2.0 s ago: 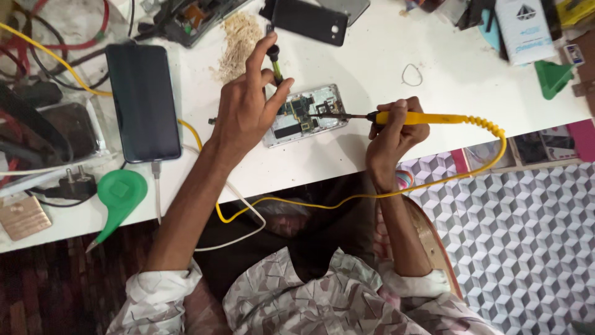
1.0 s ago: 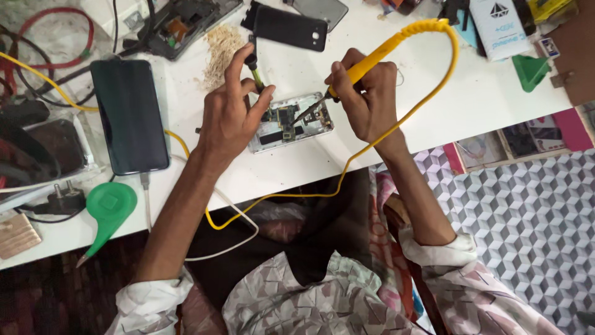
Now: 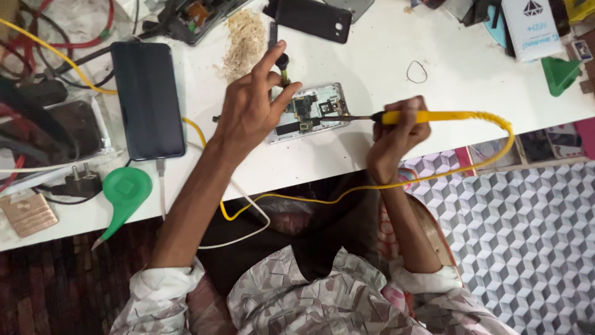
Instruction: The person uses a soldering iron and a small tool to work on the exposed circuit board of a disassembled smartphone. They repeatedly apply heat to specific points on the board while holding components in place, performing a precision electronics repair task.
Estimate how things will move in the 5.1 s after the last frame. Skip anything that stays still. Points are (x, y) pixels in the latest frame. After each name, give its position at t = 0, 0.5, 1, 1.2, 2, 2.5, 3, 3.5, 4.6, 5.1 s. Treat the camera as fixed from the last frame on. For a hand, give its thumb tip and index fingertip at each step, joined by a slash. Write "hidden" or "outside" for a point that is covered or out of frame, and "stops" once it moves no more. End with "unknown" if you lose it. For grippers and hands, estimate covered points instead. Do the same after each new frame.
right hand: (417, 101)/(392, 116) (409, 108)/(392, 117) (405, 109)/(387, 119) (404, 105)/(387, 117) (404, 100)/(386, 112) (405, 99)/(386, 114) (405, 102)/(387, 114) (410, 102)/(390, 113) (404, 102)/(385, 116) (405, 104)/(385, 118)

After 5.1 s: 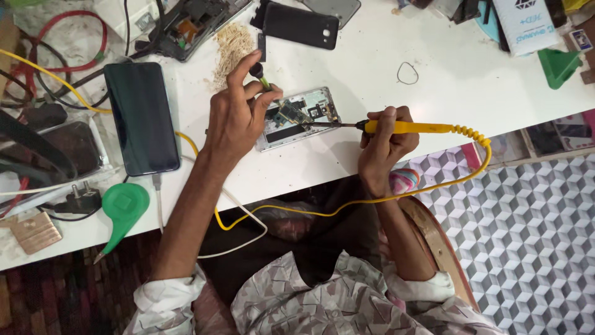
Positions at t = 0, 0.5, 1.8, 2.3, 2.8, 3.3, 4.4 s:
yellow soldering iron: (400, 128) (400, 128) (401, 126) (387, 120) (369, 130) (370, 132) (349, 83)
small green and black screwdriver: (266, 86) (265, 80) (253, 85) (251, 79) (255, 81) (254, 81) (262, 81)
phone circuit board: (294, 113) (285, 111) (285, 111) (283, 110) (280, 108) (281, 107) (292, 112)
left hand: (274, 87)/(253, 50) (265, 87)/(258, 54) (258, 86)/(244, 55) (257, 85)/(248, 46) (259, 85)/(252, 46) (257, 84)/(251, 45) (264, 87)/(258, 44)
right hand: (392, 107)/(373, 121) (392, 110)/(375, 124) (400, 104)/(378, 116) (378, 98)/(361, 114) (360, 107)/(348, 118) (358, 108)/(346, 121) (324, 75)/(334, 96)

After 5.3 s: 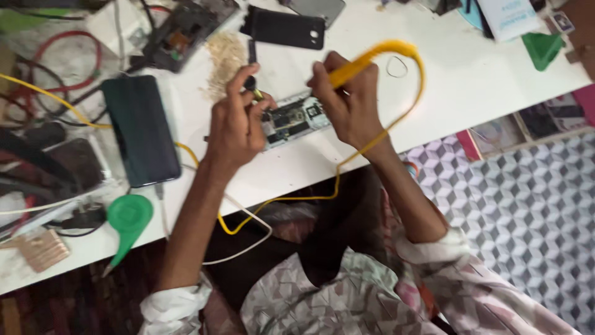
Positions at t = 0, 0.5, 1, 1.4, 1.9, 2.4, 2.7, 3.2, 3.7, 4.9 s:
yellow soldering iron: (349, 71) (375, 115) (372, 121) (369, 125) (367, 134) (353, 118) (347, 98) (370, 116) (363, 123) (360, 125)
left hand: (257, 100)/(252, 64) (262, 103)/(251, 72) (261, 103)/(249, 73) (262, 103)/(248, 65) (261, 105)/(242, 66) (263, 103)/(251, 62) (270, 106)/(255, 63) (268, 106)/(250, 66) stops
right hand: (315, 65)/(319, 87) (364, 95)/(347, 111) (363, 103)/(349, 113) (358, 105)/(347, 119) (355, 112)/(342, 126) (332, 99)/(332, 117) (321, 83)/(327, 104) (360, 91)/(345, 107) (352, 102)/(344, 120) (348, 105)/(340, 121)

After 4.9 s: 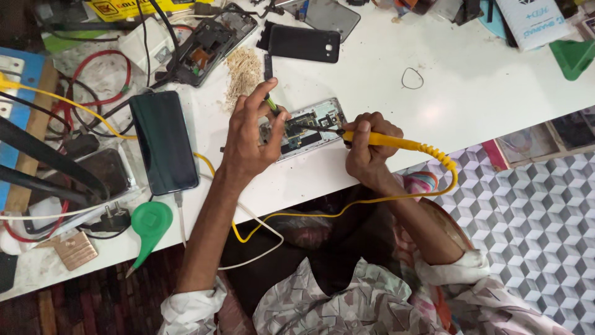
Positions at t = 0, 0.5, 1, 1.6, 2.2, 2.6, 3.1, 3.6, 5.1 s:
yellow soldering iron: (375, 139) (376, 144) (371, 126) (347, 107) (363, 127) (379, 127) (404, 124) (401, 122) (375, 135)
small green and black screwdriver: (272, 105) (281, 111) (286, 111) (285, 116) (276, 110) (270, 110) (274, 110) (277, 115) (270, 117)
phone circuit board: (299, 126) (305, 126) (311, 126) (308, 134) (304, 129) (300, 131) (298, 128) (297, 125) (296, 132)
left hand: (283, 115)/(270, 80) (288, 119)/(282, 90) (298, 122)/(292, 96) (291, 120)/(285, 88) (281, 111)/(272, 79) (279, 115)/(266, 79) (278, 113)/(266, 87) (282, 116)/(272, 95) (276, 117)/(269, 92)
right hand: (362, 118)/(354, 133) (356, 121)/(350, 133) (344, 108)/(348, 128) (322, 102)/(321, 102) (339, 109)/(344, 125) (366, 107)/(359, 121) (401, 106)/(386, 118) (400, 105)/(385, 116) (361, 115)/(358, 134)

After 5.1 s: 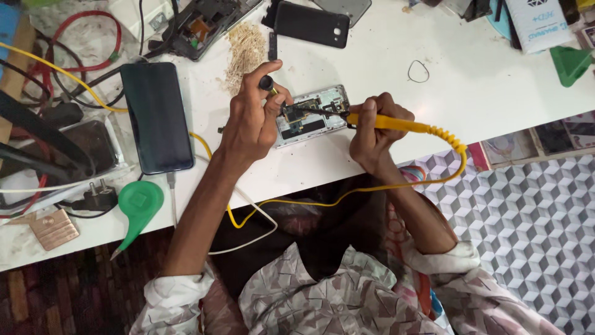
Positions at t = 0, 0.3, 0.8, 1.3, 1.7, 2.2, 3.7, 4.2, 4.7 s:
yellow soldering iron: (381, 122) (382, 100) (395, 119) (390, 121) (401, 121) (403, 119) (417, 114) stops
left hand: (280, 92)/(275, 63) (283, 91)/(278, 60) (282, 91)/(279, 59) (283, 89)/(280, 59) (281, 91)/(276, 60) (286, 87)/(280, 56) (284, 88)/(279, 56) (284, 85)/(280, 55) (288, 90)/(287, 61)
right hand: (369, 99)/(362, 119) (366, 76)/(363, 98) (390, 91)/(378, 110) (382, 102)/(369, 117) (398, 101)/(383, 117) (401, 95)/(382, 110) (421, 90)/(398, 106) (417, 91)/(392, 108) (414, 88)/(391, 105)

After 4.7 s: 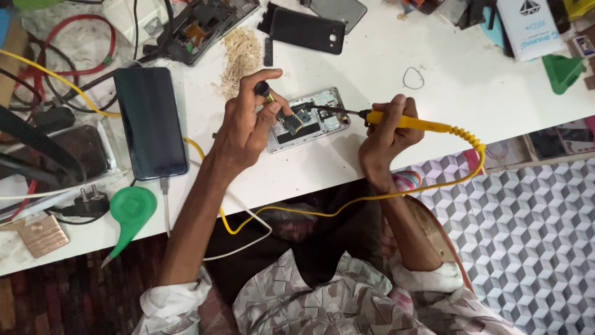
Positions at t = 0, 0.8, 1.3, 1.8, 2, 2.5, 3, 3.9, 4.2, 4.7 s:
yellow soldering iron: (402, 121) (393, 121) (396, 126) (387, 134) (379, 134) (381, 131) (380, 127) (383, 127) (365, 113) (360, 101)
small green and black screwdriver: (270, 98) (263, 98) (255, 95) (258, 97) (256, 94) (259, 96) (261, 95) (262, 96) (255, 92) (255, 89)
phone circuit board: (297, 119) (293, 120) (287, 122) (281, 125) stops
left hand: (275, 101)/(274, 72) (270, 101)/(268, 73) (264, 97)/(259, 66) (264, 97)/(263, 67) (265, 98)/(262, 67) (266, 98)/(264, 69) (268, 99)/(266, 65) (267, 99)/(261, 60) stops
right hand: (401, 97)/(379, 113) (395, 97)/(374, 116) (398, 102)/(378, 119) (387, 111)/(365, 127) (377, 114)/(358, 126) (376, 109)/(357, 125) (380, 107)/(360, 120) (378, 103)/(362, 122) (349, 88)/(342, 114) (322, 90)/(330, 112)

